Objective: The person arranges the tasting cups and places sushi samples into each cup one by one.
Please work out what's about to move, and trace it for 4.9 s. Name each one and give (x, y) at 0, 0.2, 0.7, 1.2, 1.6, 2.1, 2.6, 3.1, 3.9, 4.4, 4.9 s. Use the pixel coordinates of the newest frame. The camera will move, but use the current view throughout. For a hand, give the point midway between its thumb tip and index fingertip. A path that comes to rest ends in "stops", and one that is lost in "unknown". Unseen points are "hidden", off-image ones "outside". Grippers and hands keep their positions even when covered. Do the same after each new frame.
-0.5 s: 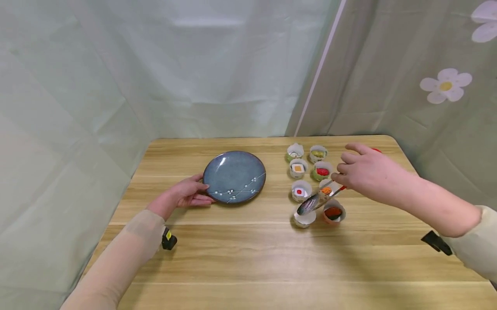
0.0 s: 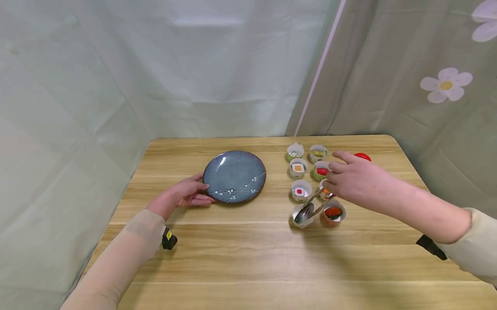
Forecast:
metal tongs with red handles: (329, 189) (328, 190) (329, 189) (334, 191) (335, 192) (335, 192) (337, 190) (337, 188) (334, 188) (334, 188) (340, 183)
left hand: (197, 180) (197, 180) (197, 180) (197, 180) (197, 179) (197, 179) (197, 180) (197, 180) (197, 180) (197, 179) (188, 170)
right hand: (330, 182) (329, 182) (331, 181) (331, 185) (332, 191) (332, 192) (334, 190) (333, 188) (326, 190) (326, 190) (333, 184)

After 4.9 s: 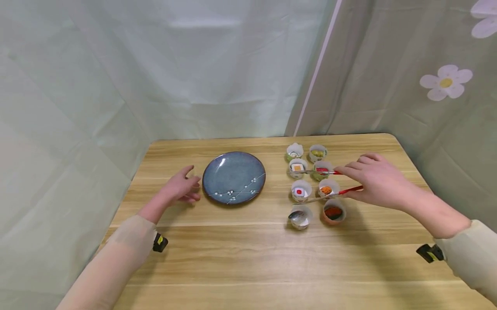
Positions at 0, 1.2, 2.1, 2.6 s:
metal tongs with red handles: (339, 183) (351, 179) (373, 187) (369, 188)
left hand: (188, 171) (194, 175) (193, 184) (191, 185)
right hand: (332, 184) (348, 187) (365, 194) (360, 196)

